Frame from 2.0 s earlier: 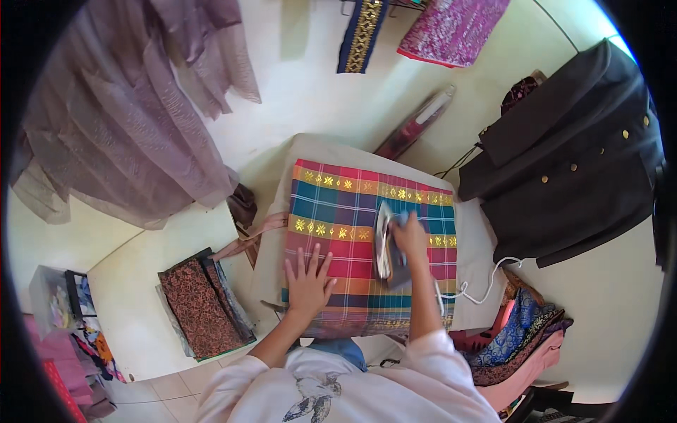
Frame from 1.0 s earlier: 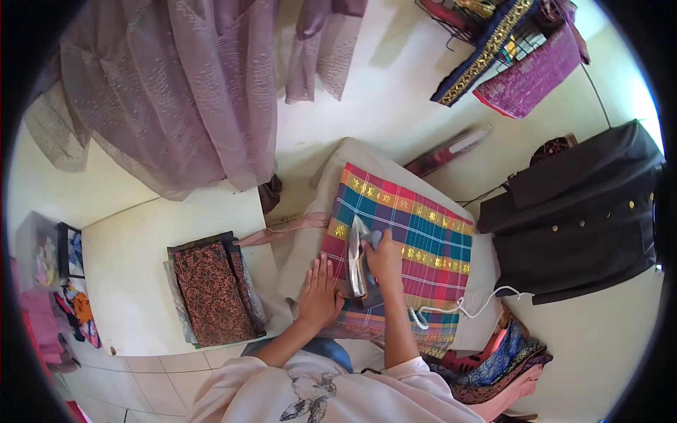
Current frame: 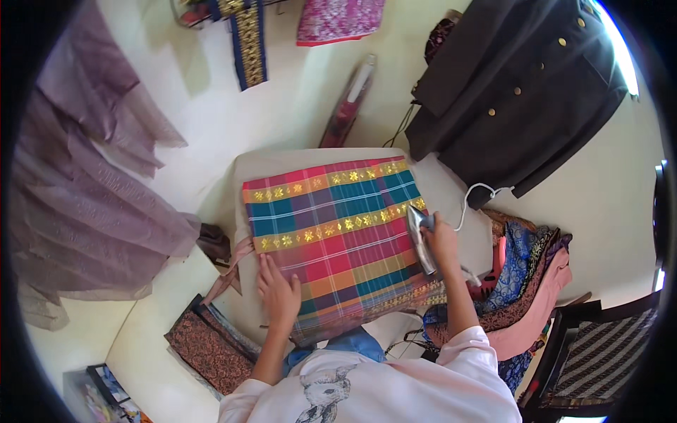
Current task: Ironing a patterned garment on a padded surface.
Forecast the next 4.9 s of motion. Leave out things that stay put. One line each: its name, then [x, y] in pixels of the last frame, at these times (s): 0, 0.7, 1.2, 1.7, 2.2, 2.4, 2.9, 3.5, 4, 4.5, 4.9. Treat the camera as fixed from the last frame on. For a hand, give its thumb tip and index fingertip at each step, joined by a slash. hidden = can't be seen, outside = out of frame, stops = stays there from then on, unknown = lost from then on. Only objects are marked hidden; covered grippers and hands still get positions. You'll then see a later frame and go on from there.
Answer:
blue and silver clothes iron: [423, 240] [458, 230] [458, 230] [458, 230] [458, 230] [458, 230] [458, 230] [458, 230] [458, 230] [452, 227] [461, 231]
multicolored plaid cloth with gold motifs: [338, 247] [347, 238] [347, 243] [378, 241] [384, 250] [350, 217] [346, 211] [346, 212] [351, 213] [343, 215] [343, 215]
left hand: [294, 278]/[269, 259] [271, 275]/[265, 265] [272, 272]/[264, 263] [248, 247]/[234, 228] [249, 234]/[224, 204] [259, 198]/[249, 184] [359, 240]/[355, 217] [340, 245]/[350, 226] [358, 251]/[359, 230] [379, 242]/[382, 222] [391, 246]/[386, 230]
right hand: [422, 230]/[434, 216] [416, 239]/[427, 225] [413, 238]/[407, 233] [483, 197]/[478, 191] [497, 187]/[491, 185] [424, 169]/[421, 169] [387, 227]/[390, 204] [421, 226]/[418, 209] [438, 232]/[434, 221] [455, 219]/[464, 212] [463, 215]/[471, 222]

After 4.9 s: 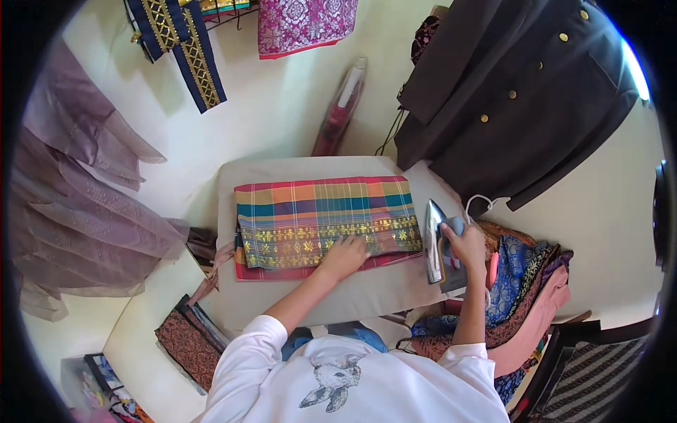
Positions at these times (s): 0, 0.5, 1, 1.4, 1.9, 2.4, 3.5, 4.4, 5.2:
blue and silver clothes iron: [443, 246] [377, 209] [393, 236] [397, 217] [339, 232] [337, 233] [256, 213] [308, 245] [339, 211]
left hand: [368, 259]/[364, 242] [340, 249]/[333, 224] [338, 247]/[332, 221] [327, 241]/[320, 217] [301, 247]/[288, 223] [294, 243]/[278, 219] [273, 254]/[242, 235] [270, 257]/[261, 235] [315, 243]/[312, 222]
right hand: [446, 230]/[456, 237] [378, 185]/[392, 184] [394, 222]/[408, 223] [398, 198]/[409, 201] [338, 213]/[357, 209] [332, 214]/[351, 212] [249, 195]/[264, 190] [304, 230]/[316, 224] [339, 194]/[346, 192]

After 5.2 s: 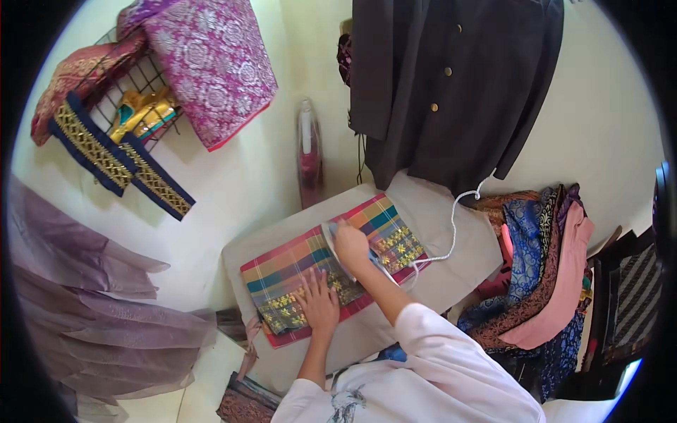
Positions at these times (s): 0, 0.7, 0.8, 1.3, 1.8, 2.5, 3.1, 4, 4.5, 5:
blue and silver clothes iron: [342, 249] [388, 233] [384, 222] [406, 260] [352, 253] [307, 269] [279, 280] [300, 302] [324, 296] [361, 271]
left hand: [331, 286]/[321, 268] [354, 278]/[333, 264] [355, 277]/[335, 262] [352, 277]/[333, 261] [317, 306]/[298, 292] [314, 322]/[283, 310] [314, 328]/[283, 318] [311, 330]/[278, 320] [306, 330]/[276, 321] [334, 299]/[317, 281]
right hand: [335, 233]/[341, 228] [385, 221]/[392, 214] [380, 208]/[389, 202] [403, 246]/[415, 240] [336, 234]/[343, 217] [294, 254]/[299, 236] [264, 263]/[270, 246] [291, 290]/[293, 274] [318, 285]/[319, 268] [356, 260]/[362, 242]

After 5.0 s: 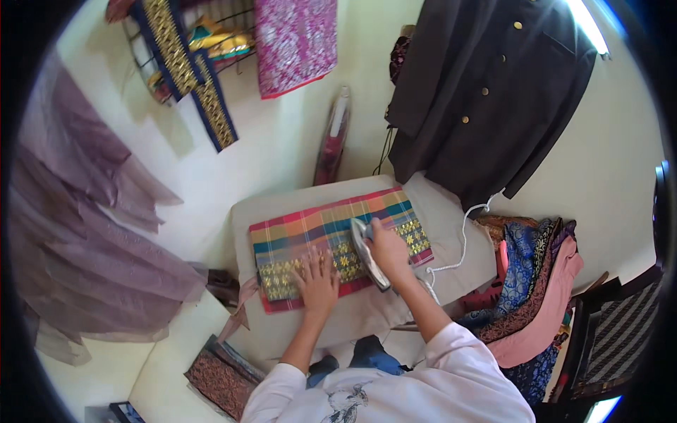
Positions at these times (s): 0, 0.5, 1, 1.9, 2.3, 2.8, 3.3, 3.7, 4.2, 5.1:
blue and silver clothes iron: [370, 253] [377, 242] [395, 211] [398, 233] [401, 235] [380, 244] [360, 237] [357, 265] [324, 265] [309, 262]
left hand: [337, 276]/[324, 256] [340, 276]/[334, 258] [371, 260]/[366, 240] [362, 260]/[358, 240] [365, 259]/[358, 239] [360, 259]/[340, 240] [328, 277]/[318, 258] [304, 284]/[291, 264] [304, 298]/[289, 278] [297, 303]/[284, 287]
right hand: [368, 241]/[377, 225] [376, 233]/[381, 222] [394, 195]/[400, 187] [402, 220]/[401, 208] [397, 217]/[406, 206] [375, 229]/[382, 215] [353, 219]/[364, 209] [351, 249]/[361, 233] [313, 253]/[323, 239] [301, 249]/[308, 235]

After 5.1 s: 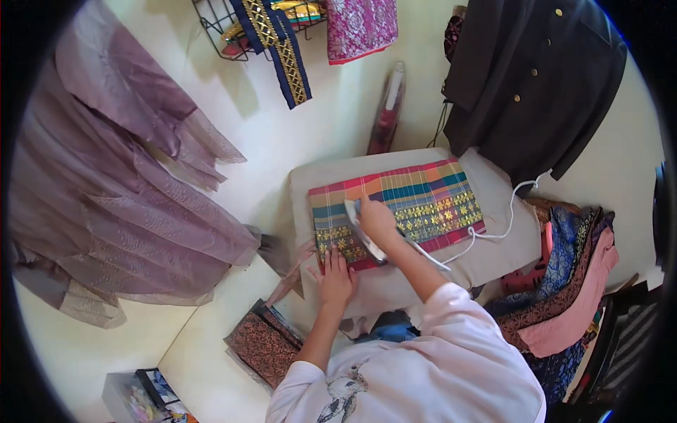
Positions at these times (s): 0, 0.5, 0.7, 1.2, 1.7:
blue and silver clothes iron: [365, 229] [405, 205] [422, 223] [425, 193] [448, 189]
left hand: [350, 270]/[338, 254] [357, 265]/[341, 249] [382, 239]/[369, 219] [395, 236]/[397, 221] [402, 229]/[395, 214]
right hand: [358, 216]/[365, 203] [406, 187]/[415, 180] [420, 211]/[426, 201] [424, 183]/[429, 175] [447, 173]/[456, 167]

